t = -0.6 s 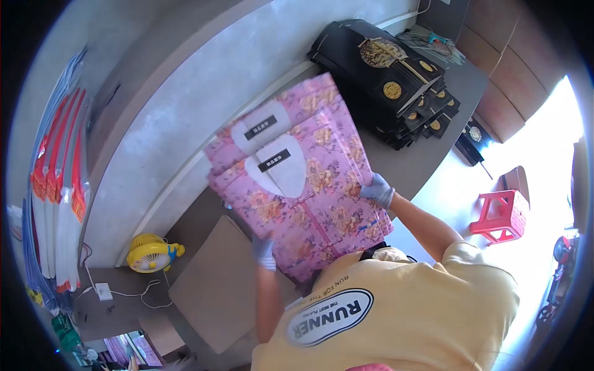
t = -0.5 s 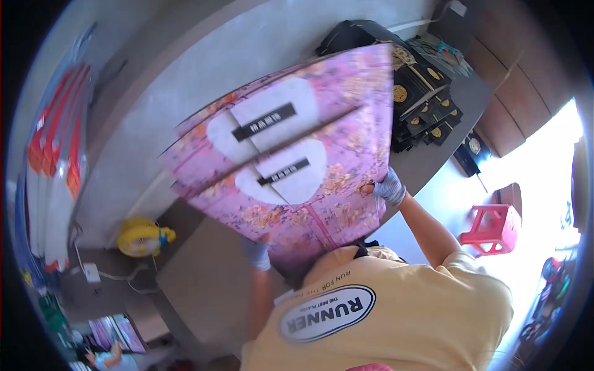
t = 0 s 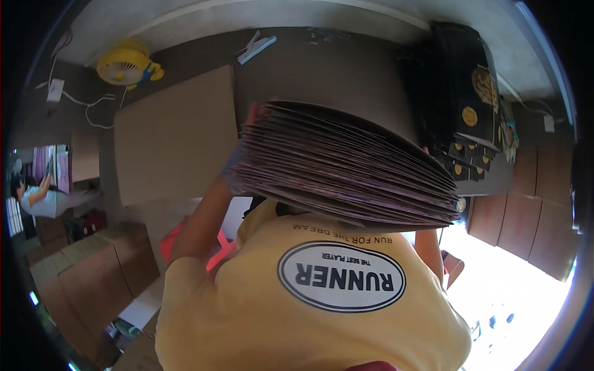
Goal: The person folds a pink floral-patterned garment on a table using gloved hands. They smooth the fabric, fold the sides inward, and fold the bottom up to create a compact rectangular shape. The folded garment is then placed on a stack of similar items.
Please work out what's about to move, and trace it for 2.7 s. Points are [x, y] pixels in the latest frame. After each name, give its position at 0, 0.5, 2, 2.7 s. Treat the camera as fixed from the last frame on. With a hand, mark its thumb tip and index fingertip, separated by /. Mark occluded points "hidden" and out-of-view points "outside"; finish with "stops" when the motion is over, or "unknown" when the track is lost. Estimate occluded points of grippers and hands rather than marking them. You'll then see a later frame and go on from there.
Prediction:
stack of pink floral paper garments: [345, 167] [356, 166] [178, 123] [187, 146]
left hand: [281, 176]/[272, 117] [302, 187]/[279, 110] [159, 166]/[150, 157] [212, 153]/[193, 139]
right hand: [400, 183]/[407, 163] [396, 172]/[403, 153] [222, 114]/[226, 95] [224, 145]/[234, 129]

